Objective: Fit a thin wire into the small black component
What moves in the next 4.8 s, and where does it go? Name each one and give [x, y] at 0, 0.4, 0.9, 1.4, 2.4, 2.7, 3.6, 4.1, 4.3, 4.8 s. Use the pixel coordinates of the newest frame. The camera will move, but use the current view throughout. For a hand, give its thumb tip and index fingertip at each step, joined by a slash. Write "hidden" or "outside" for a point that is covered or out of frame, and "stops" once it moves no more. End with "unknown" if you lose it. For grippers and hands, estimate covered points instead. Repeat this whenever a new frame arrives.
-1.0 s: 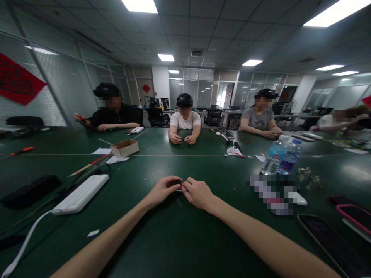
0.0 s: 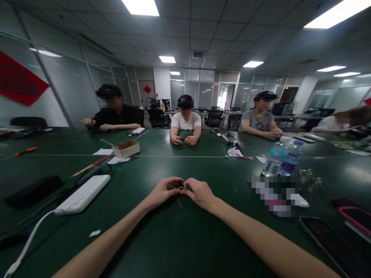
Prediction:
left hand: [181, 191]/[185, 181] [180, 188]/[183, 179] [181, 190]/[185, 181] [181, 190]/[184, 181] [181, 190]/[186, 181] [181, 189]/[185, 181] [181, 191]/[186, 184] [181, 191]/[186, 183] [183, 193]/[187, 184] [179, 183]/[183, 179]

